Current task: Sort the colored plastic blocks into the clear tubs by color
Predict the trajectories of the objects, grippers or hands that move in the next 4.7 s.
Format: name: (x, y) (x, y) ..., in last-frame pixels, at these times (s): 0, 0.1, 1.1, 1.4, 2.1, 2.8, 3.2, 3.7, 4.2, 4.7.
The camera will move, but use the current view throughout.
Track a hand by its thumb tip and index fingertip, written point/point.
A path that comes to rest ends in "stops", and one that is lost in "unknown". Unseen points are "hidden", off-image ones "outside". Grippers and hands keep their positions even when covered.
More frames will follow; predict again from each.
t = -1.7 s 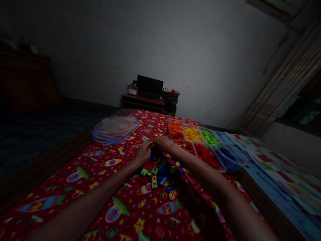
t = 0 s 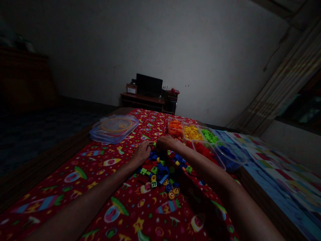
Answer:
small yellow block: hidden hidden (170, 154) (173, 153) (175, 150) (188, 136) hidden hidden hidden hidden
left hand: (149, 147)/(154, 144) (149, 147)/(155, 144) (164, 153)/(167, 146) (169, 154)/(169, 146) (171, 152)/(170, 143) (157, 141)/(159, 129) (165, 147)/(168, 143) (171, 168)/(174, 166) (163, 156)/(166, 152) (160, 152)/(162, 150)
right hand: (158, 147)/(157, 145) (158, 146)/(158, 145) (179, 160)/(177, 162) (175, 159)/(175, 159) (177, 151)/(169, 151) (186, 135)/(187, 141) (187, 135)/(186, 139) (185, 154)/(179, 151) (176, 159)/(176, 159) (182, 146)/(185, 152)

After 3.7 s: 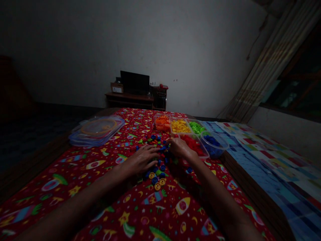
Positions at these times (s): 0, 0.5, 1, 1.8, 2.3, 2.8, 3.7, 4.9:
small orange block: hidden hidden hidden hidden (155, 143) (152, 145) (147, 142) hidden
left hand: (158, 163)/(161, 160) (149, 152)/(153, 148) (146, 149)/(149, 147) (151, 160)/(150, 160) (151, 157)/(150, 158) (151, 146)/(150, 141) (148, 142)/(146, 136) (138, 143)/(141, 141)
right hand: (171, 147)/(166, 145) (163, 154)/(164, 154) (168, 140)/(171, 146) (157, 148)/(158, 149) (160, 148)/(157, 149) (152, 149)/(148, 144) (149, 144)/(145, 142) (173, 135)/(167, 135)

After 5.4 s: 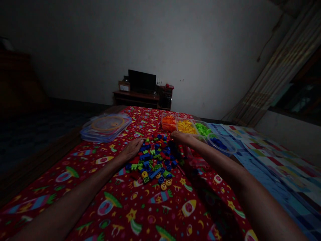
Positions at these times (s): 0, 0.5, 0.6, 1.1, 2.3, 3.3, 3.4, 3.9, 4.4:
right hand: (174, 140)/(171, 143) (176, 153)/(176, 156) (179, 162)/(176, 162) (179, 159)/(178, 162) unknown

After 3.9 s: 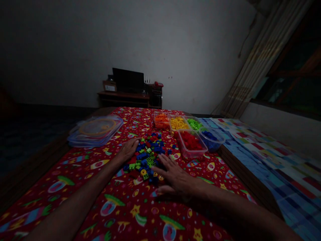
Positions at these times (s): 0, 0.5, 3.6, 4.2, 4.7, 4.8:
left hand: (139, 140)/(142, 139) (137, 138)/(141, 137) (137, 141)/(137, 138) (138, 149)/(140, 141) (144, 145)/(146, 132) (147, 145)/(148, 132)
right hand: (158, 188)/(152, 165) (153, 153)/(149, 141) (144, 142)/(143, 149) (157, 146)/(155, 144) (153, 144)/(147, 137) (152, 147)/(143, 140)

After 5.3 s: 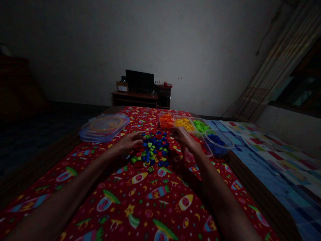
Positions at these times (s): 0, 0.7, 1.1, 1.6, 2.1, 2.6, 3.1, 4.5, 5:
left hand: (145, 141)/(146, 133) (141, 141)/(142, 136) (141, 151)/(141, 146) (145, 149)/(147, 146) (148, 149)/(145, 150) (144, 142)/(143, 142) (145, 144)/(146, 142) (152, 157)/(151, 158) (147, 148)/(148, 149)
right hand: (172, 135)/(170, 135) (192, 125)/(190, 125) (151, 149)/(149, 151) (147, 155)/(148, 153) (151, 149)/(149, 145) (184, 132)/(184, 132) (163, 149)/(163, 153) (167, 150)/(168, 154) (167, 159)/(168, 159)

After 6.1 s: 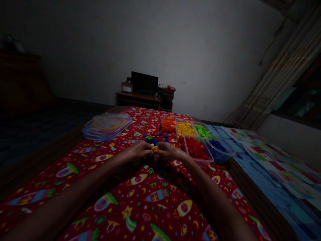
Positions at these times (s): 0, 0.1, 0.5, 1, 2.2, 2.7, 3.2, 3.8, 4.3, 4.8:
left hand: (154, 152)/(150, 157) (153, 151)/(150, 156) (153, 154)/(149, 155) (154, 156)/(151, 159) (138, 134)/(140, 135) (136, 138)/(138, 134) (146, 147)/(149, 140) (150, 152)/(150, 148) (149, 138)/(149, 143) (173, 112)/(171, 114)
right hand: (153, 153)/(158, 153) (153, 151)/(158, 153) (155, 149)/(157, 150) (184, 128)/(183, 130) (185, 125)/(186, 126) (149, 135)/(151, 135) (160, 145)/(155, 142) (166, 150)/(162, 152) (173, 140)/(169, 139) (178, 135)/(174, 136)

